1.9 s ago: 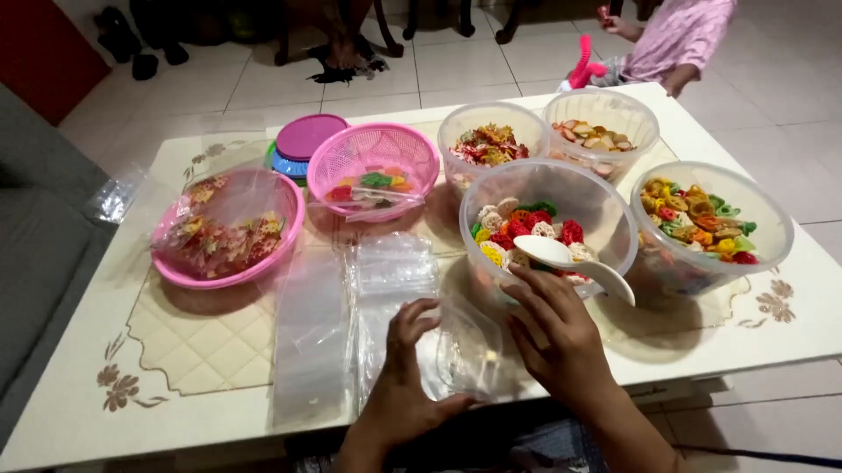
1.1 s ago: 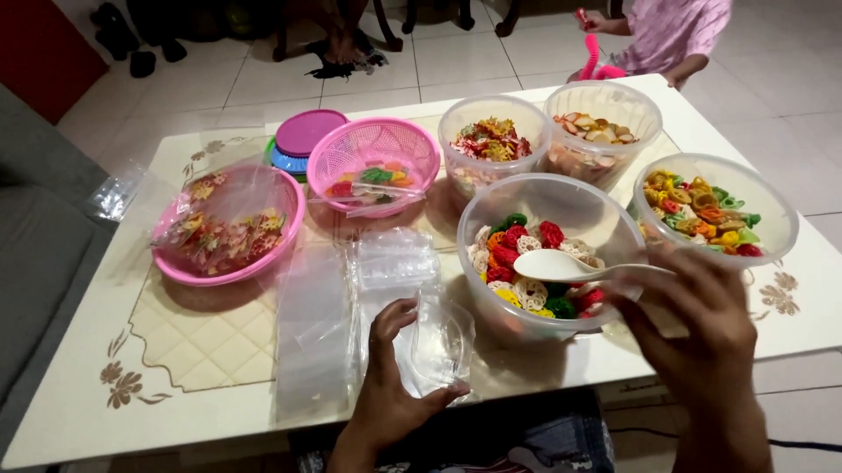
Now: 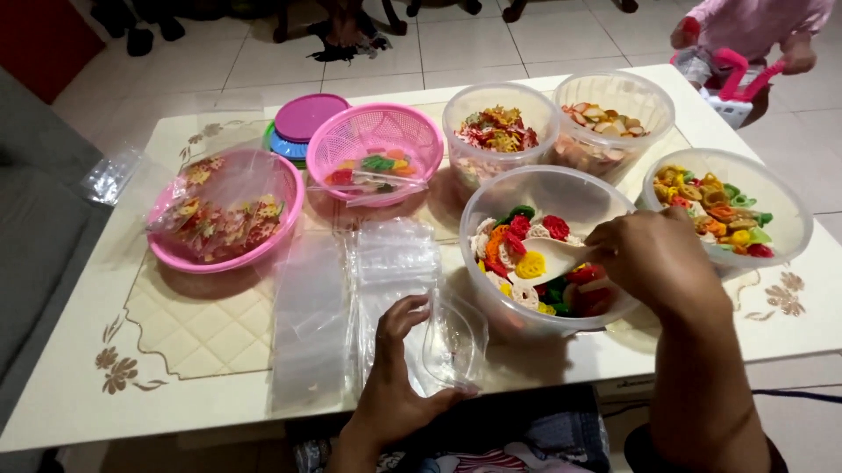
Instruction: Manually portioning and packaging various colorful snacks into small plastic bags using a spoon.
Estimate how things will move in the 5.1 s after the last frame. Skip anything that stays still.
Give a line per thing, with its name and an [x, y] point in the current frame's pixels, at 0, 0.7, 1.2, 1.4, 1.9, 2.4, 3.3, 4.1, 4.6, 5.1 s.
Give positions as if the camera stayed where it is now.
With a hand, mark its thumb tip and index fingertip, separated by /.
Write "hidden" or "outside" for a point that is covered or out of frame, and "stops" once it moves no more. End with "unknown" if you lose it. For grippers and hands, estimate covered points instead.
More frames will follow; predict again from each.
white plastic spoon: [568, 256] [567, 240] [578, 226] [552, 227] [543, 246] [552, 238] [563, 253] [546, 230] [533, 230] [551, 251]
small clear plastic bag: [450, 344] [454, 320] [441, 333] [439, 336] [439, 335] [447, 323] [414, 329] [421, 347] [422, 350] [431, 332]
yellow round cracker: [530, 265] [508, 235] [416, 343] [414, 345] [413, 343] [421, 335] [451, 321] [447, 351] [448, 362] [425, 352]
red round cracker: hidden hidden hidden hidden [497, 253] [493, 235] [451, 368] [452, 386] [451, 395] [435, 388]
left hand: [471, 391]/[426, 315] [494, 346]/[431, 281] [479, 368]/[425, 297] [474, 367]/[417, 297] [476, 371]/[423, 297] [488, 356]/[432, 286] [371, 411]/[361, 264] [429, 376]/[397, 296] [436, 380]/[402, 301] [461, 349]/[418, 279]
right hand: [600, 256]/[588, 248] [617, 260]/[617, 242] [612, 226]/[611, 219] [589, 217]/[577, 221] [579, 244]/[566, 242] [595, 258]/[598, 243] [474, 446]/[478, 298] [589, 218]/[580, 212] [569, 220]/[559, 216] [611, 259]/[610, 244]

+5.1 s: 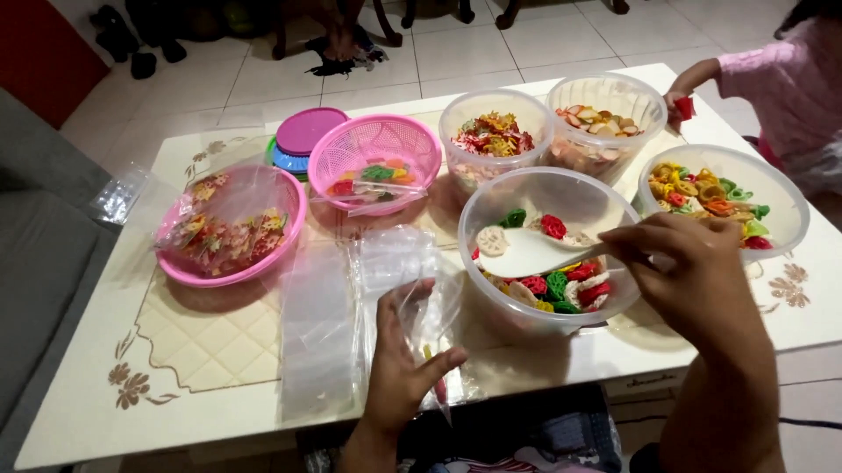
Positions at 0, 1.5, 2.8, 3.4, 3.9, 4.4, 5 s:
white plastic spoon: [547, 252] [555, 224] [534, 224] [539, 235] [549, 231] [603, 226] [576, 237]
white round cracker: [492, 240] [431, 361] hidden hidden hidden hidden hidden
green round cracker: hidden [512, 219] [512, 224] [482, 221] [439, 346] [443, 342] [441, 356]
left hand: [464, 351]/[420, 285] [467, 373]/[435, 300] [465, 375]/[438, 302] [476, 344]/[438, 282] [473, 356]/[438, 287] [429, 374]/[417, 276] [431, 387]/[422, 292]
right hand: [607, 257]/[605, 243] [592, 211]/[571, 209] [590, 204]/[577, 214] [621, 239]/[623, 236] [609, 237]/[612, 232] [669, 229]/[665, 212] [631, 231]/[623, 229]

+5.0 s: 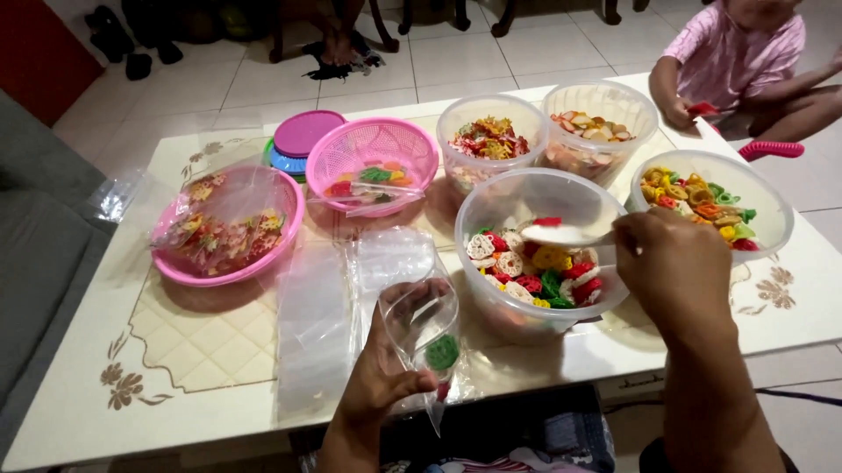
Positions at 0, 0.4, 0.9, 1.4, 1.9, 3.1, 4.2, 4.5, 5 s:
white plastic spoon: [572, 236] [567, 236] [567, 216] [515, 247] [579, 223] [544, 214] [537, 252] [540, 259] [530, 223]
small clear plastic bag: [426, 342] [435, 341] [431, 340] [449, 341] [440, 338] [453, 341] [440, 343] [444, 342] [448, 342]
red round cracker: [547, 222] [547, 222] [531, 203] [452, 284] [446, 377] [456, 377] [444, 379] [447, 383] [452, 384]
yellow round cracker: hidden hidden hidden hidden [545, 254] [452, 332] [440, 345] [442, 346] [446, 341]
white round cracker: hidden hidden hidden hidden hidden hidden [491, 265] [494, 265] [445, 352]
left hand: [434, 381]/[423, 289] [441, 384]/[431, 290] [451, 355]/[425, 285] [483, 348]/[445, 287] [467, 349]/[437, 286] [479, 353]/[452, 291] [462, 354]/[436, 289] [467, 355]/[445, 290] [473, 355]/[449, 293]
right hand: [625, 231]/[617, 229] [615, 233]/[612, 227] [617, 223]/[617, 218] [597, 263]/[594, 269] [626, 240]/[621, 237] [616, 234]/[620, 236] [596, 249]/[600, 244] [601, 257]/[604, 249] [606, 242]/[618, 246]

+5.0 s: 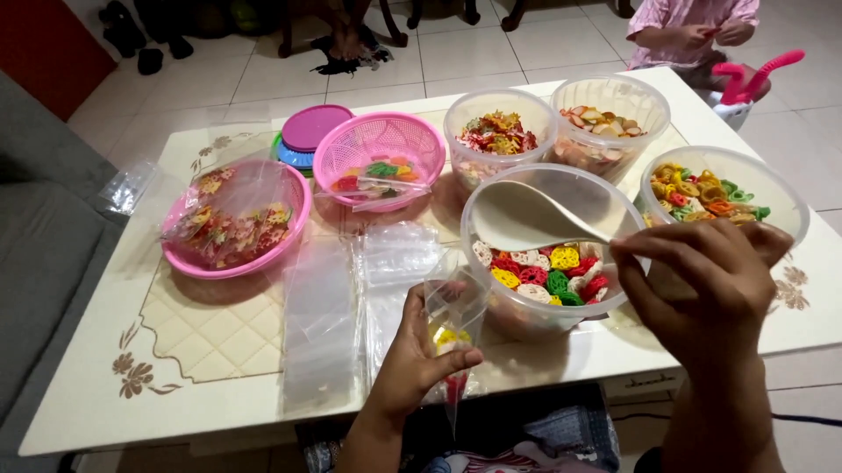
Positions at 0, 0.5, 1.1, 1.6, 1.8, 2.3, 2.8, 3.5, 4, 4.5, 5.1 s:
white plastic spoon: [539, 221] [527, 245] [517, 245] [536, 240] [532, 230] [541, 239] [554, 260] stops
small clear plastic bag: [454, 339] [448, 339] [444, 343] [448, 339] [452, 341] [439, 346] [458, 331] [467, 329] [465, 327] [465, 323] [472, 334]
green round cracker: hidden hidden hidden hidden hidden hidden [482, 340] [495, 327] [490, 320] [490, 325] [487, 338]
red round cracker: [457, 381] [452, 376] [449, 381] [450, 381] [454, 382] [449, 371] [449, 370] [454, 359] [457, 353] [460, 356] [476, 380]
yellow round cracker: [451, 338] [448, 334] [445, 336] [450, 338] [451, 338] [466, 341] [473, 334] [474, 316] [470, 302] [486, 308] [493, 318]
white round cracker: hidden hidden hidden [493, 244] [480, 235] [447, 334] [454, 324] [446, 302] [429, 304] [442, 313] [454, 323]
left hand: [479, 352]/[455, 290] [472, 349]/[446, 287] [467, 352]/[441, 288] [471, 355]/[443, 288] [477, 355]/[448, 289] [430, 335]/[429, 274] [381, 318]/[448, 248] [486, 347]/[478, 289] [445, 317]/[465, 291] [424, 318]/[465, 287] [432, 319]/[476, 298]
right hand: [616, 241]/[629, 246] [564, 245]/[565, 251] [554, 242]/[549, 251] [604, 250]/[606, 247] [613, 257]/[622, 258] [593, 252]/[596, 256] [519, 398]/[507, 309] [482, 358]/[481, 333] [495, 334]/[478, 340] [481, 341]/[477, 327] [491, 341]/[480, 325]

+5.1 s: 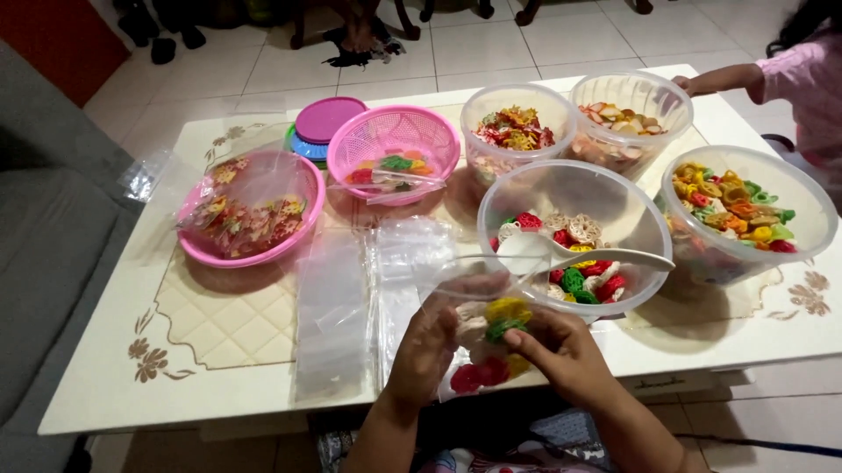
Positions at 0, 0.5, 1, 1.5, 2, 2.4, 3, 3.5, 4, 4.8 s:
white plastic spoon: [575, 256] [575, 256] [575, 256] [575, 256] [575, 256] [575, 256] [575, 256] [547, 252] [572, 221] [560, 242]
small clear plastic bag: [489, 326] [491, 327] [486, 323] [477, 320] [480, 324] [484, 319] [474, 365] [447, 360] stops
yellow round cracker: [517, 364] [518, 372] [519, 379] [511, 375] [519, 375] [521, 384] [524, 399] hidden hidden hidden
red round cracker: [466, 378] [469, 368] [467, 374] [458, 375] [465, 384] [464, 374] [477, 433] [439, 418] [433, 410] [434, 412]
green round cracker: [504, 331] [509, 337] [499, 339] [492, 333] [502, 325] [507, 321] [489, 363] [470, 366] stops
red round cracker: [492, 372] [492, 363] [494, 377] [484, 377] [492, 377] [489, 366] [499, 419] [461, 401] [455, 395] [455, 397]
yellow round cracker: [508, 311] [509, 314] [510, 314] [498, 309] [501, 303] [503, 304] [481, 343] [461, 347] stops
white round cracker: hidden hidden hidden hidden [488, 357] [488, 371] [488, 395] hidden hidden hidden
white round cracker: [471, 315] [475, 315] [471, 312] [457, 310] [459, 310] [462, 313] [454, 369] [438, 384] stops
left hand: [452, 309]/[496, 290] [493, 337]/[499, 310] [470, 315]/[484, 311] [479, 327]/[478, 311] [481, 328]/[481, 306] [488, 333]/[484, 308] [441, 383]/[482, 275] [459, 359]/[467, 292] stops
right hand: [506, 335]/[495, 319] [518, 327]/[502, 322] [510, 327]/[495, 340] [500, 336]/[487, 328] [505, 332]/[502, 336] [496, 338]/[527, 345] [492, 371]/[507, 388] [593, 265]/[581, 250] [614, 222]/[602, 219] [609, 240]/[597, 241]

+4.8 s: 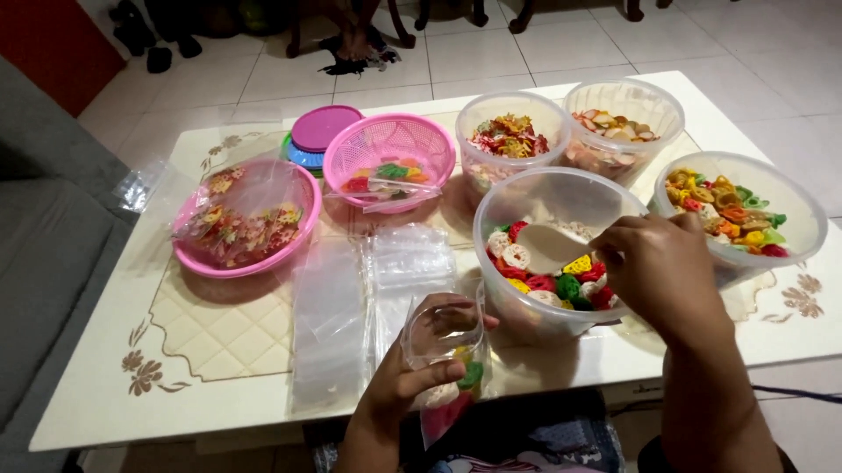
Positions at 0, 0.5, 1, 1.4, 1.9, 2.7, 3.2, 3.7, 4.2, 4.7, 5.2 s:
white plastic spoon: [558, 248] [558, 260] [537, 242] [528, 256] [553, 244] [543, 258] [564, 261] stops
small clear plastic bag: [446, 368] [449, 368] [448, 367] [448, 369] [451, 368] [465, 364] [474, 364] [476, 340] [476, 329] stops
yellow round cracker: hidden hidden hidden hidden hidden [503, 399] [520, 403] [518, 384] [519, 373] hidden hidden
red round cracker: [434, 423] [434, 422] [434, 422] [433, 424] [434, 427] [453, 422] [465, 427] [460, 398] [462, 387] [459, 381] [456, 389]
green round cracker: [470, 374] [470, 374] [469, 375] [469, 378] [470, 380] [488, 374] [508, 375] [501, 352] [499, 359] stops
red round cracker: [455, 407] [457, 407] [455, 407] [453, 410] [454, 413] [480, 413] [496, 415] [490, 389] [491, 381] [480, 377] [484, 384]
yellow round cracker: [463, 355] [462, 356] [464, 357] [464, 359] [465, 359] [481, 359] [496, 362] [496, 329] [500, 339] [501, 341] [498, 335]
white round cracker: [441, 393] [441, 392] [440, 393] [440, 395] [442, 396] [453, 388] [469, 401] [458, 346] [456, 346] [452, 344] [449, 344]
orange round cracker: hidden [491, 256] [491, 256] [501, 252] [513, 247] [440, 370] [458, 393] [445, 322] [449, 323] [451, 320] [444, 315]
left hand: [464, 369]/[468, 306] [467, 371]/[473, 307] [466, 373]/[469, 309] [465, 374]/[470, 310] [470, 372]/[473, 314] [451, 340]/[485, 288] [472, 376]/[500, 296] [477, 346]/[469, 318] [483, 348]/[472, 322] stops
right hand: [606, 246]/[594, 247] [612, 264]/[608, 253] [584, 254]/[575, 241] [584, 263]/[567, 270] [612, 255]/[604, 247] [584, 265]/[581, 248] [504, 392]/[488, 367] [504, 368]/[498, 316] [504, 348]/[504, 329] [502, 354]/[488, 332] [501, 366]/[488, 319]

